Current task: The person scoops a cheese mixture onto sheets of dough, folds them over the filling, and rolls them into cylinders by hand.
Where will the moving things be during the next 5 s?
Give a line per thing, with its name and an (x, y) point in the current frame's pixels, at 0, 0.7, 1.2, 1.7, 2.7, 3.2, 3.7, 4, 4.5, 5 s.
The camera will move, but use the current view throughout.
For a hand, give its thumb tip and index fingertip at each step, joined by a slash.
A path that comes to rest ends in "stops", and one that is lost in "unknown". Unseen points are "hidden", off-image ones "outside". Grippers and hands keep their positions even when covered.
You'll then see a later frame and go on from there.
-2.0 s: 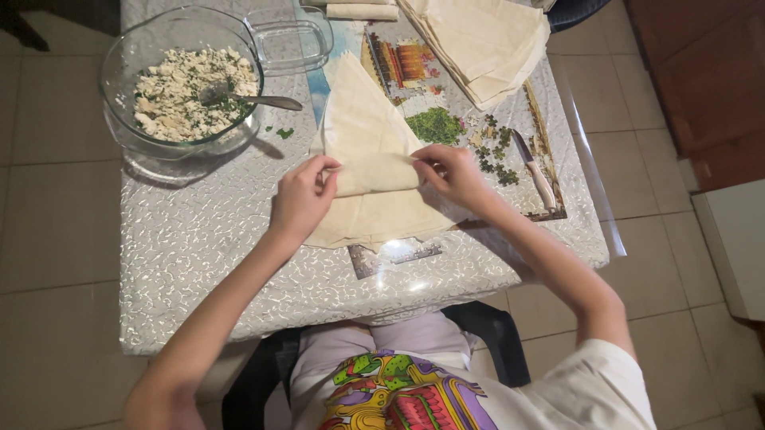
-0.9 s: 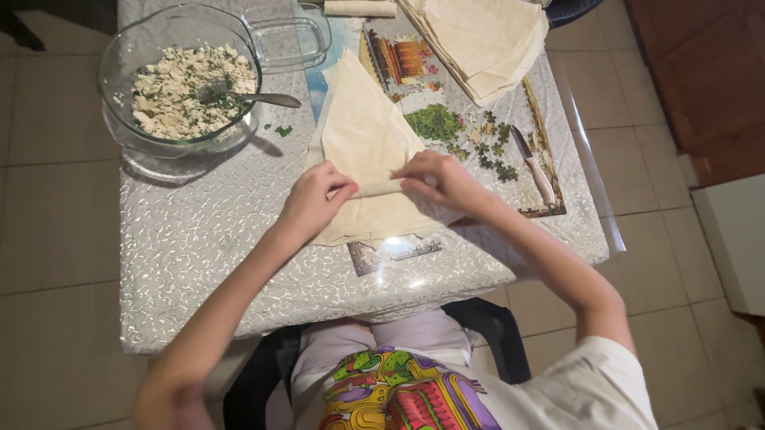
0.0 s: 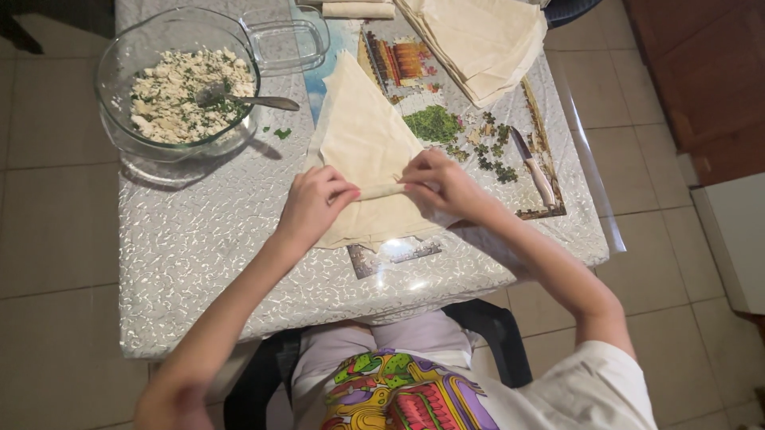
filled dough roll: (378, 184) (379, 179) (377, 181) (375, 172) (354, 154) (355, 132) (359, 144) (372, 182) (364, 183) (364, 182)
left hand: (358, 196)/(353, 193) (357, 196)/(354, 185) (354, 194)/(355, 184) (352, 177)/(347, 172) (343, 150)/(335, 145) (345, 153)/(346, 127) (359, 153)/(355, 138) (368, 192)/(364, 177) (346, 151)/(342, 137) (350, 140)/(343, 138)
right hand: (410, 192)/(402, 182) (410, 189)/(404, 177) (409, 191)/(404, 180) (405, 170)/(402, 164) (362, 186)/(357, 142) (350, 132)/(345, 95) (372, 155)/(367, 144) (388, 188)/(379, 176) (380, 207)/(373, 170) (373, 207)/(369, 163)

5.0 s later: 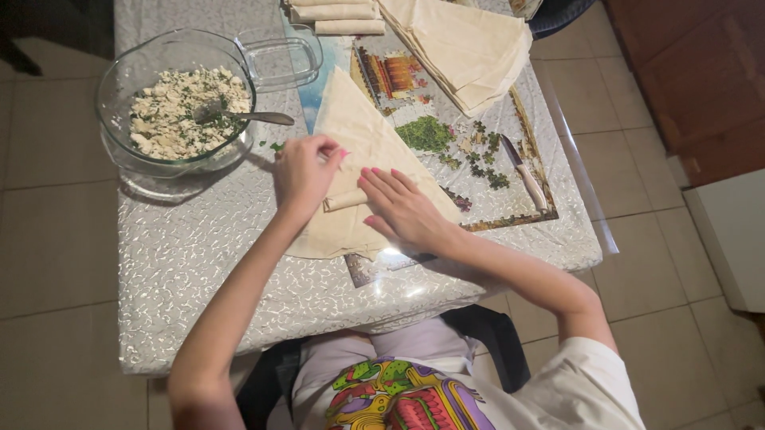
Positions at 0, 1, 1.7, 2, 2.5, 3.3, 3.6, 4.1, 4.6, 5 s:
filled dough roll: (359, 196) (359, 183) (366, 178) (367, 174) (371, 177) (366, 187) (369, 185) (368, 186) (351, 159) (346, 139)
left hand: (345, 155)/(337, 154) (356, 162)/(358, 154) (391, 242)/(400, 216) (364, 199)/(366, 181) (353, 200)/(361, 185) (343, 197)/(355, 193) (345, 197)/(353, 194) (346, 196)/(355, 190) (327, 180)/(331, 168) (326, 184)/(332, 175)
right hand: (369, 220)/(363, 177) (368, 212)/(363, 168) (383, 218)/(376, 172) (374, 201)/(369, 160) (364, 97)/(343, 54) (379, 182)/(354, 146) (384, 195)/(357, 154) (388, 202)/(371, 159) (352, 182)/(347, 133) (369, 147)/(357, 119)

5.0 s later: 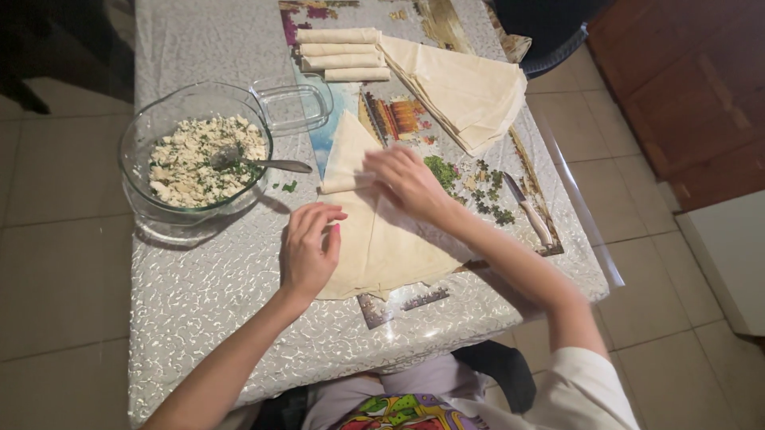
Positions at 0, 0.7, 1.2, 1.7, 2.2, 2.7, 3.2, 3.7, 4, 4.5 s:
filled dough roll: (354, 183) (345, 163) (356, 47) (330, 51) (341, 53) stops
triangular dough sheet: (378, 236) (378, 236) (378, 236) (378, 236) (378, 236) (378, 236) (435, 233) (437, 227) (410, 205) (428, 215)
left hand: (335, 228)/(341, 219) (337, 234)/(344, 227) (351, 244)/(361, 235) (352, 252)/(367, 239) (392, 284)/(395, 257) (448, 258)/(443, 246) (444, 241)/(441, 239) (427, 225)/(405, 193) (356, 239)/(349, 228) (351, 186)/(346, 169)
right hand: (375, 188)/(363, 163) (356, 172)/(353, 157) (372, 56)/(370, 51) (347, 56)/(341, 49) (428, 189)/(422, 180) (474, 234)/(468, 226) (484, 238)/(468, 224) (416, 209)/(401, 187) (425, 178)/(410, 168) (483, 128)/(473, 123)

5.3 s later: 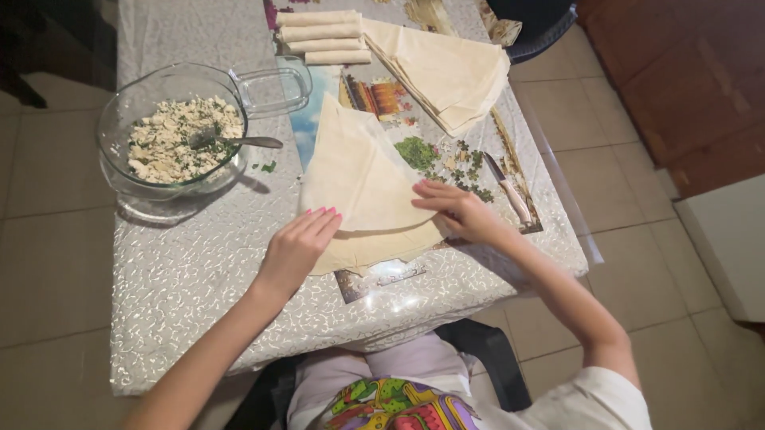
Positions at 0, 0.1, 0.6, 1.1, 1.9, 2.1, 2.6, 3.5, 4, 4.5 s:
triangular dough sheet: (362, 179) (362, 185) (359, 193) (366, 197) (350, 215) stops
metal fork: (233, 141) (233, 141) (233, 141) (233, 141) (233, 141) (224, 141) (191, 120) (236, 96) (238, 100) (239, 104)
left hand: (322, 238)/(336, 218) (322, 245)/(339, 227) (354, 233)/(357, 221) (355, 233)/(361, 222) (348, 219)/(347, 199) (309, 207)/(293, 187) (266, 200)/(243, 192) (262, 200)/(250, 194) (277, 199)/(260, 189) (287, 193)/(273, 183)
right hand: (441, 215)/(416, 200) (447, 215)/(419, 201) (378, 167)/(352, 169) (358, 134)/(337, 118) (283, 173)/(274, 129) (248, 152)/(241, 137) (200, 102)/(210, 98) (263, 62)/(257, 80) (267, 66)/(262, 84) (267, 72)/(261, 88)

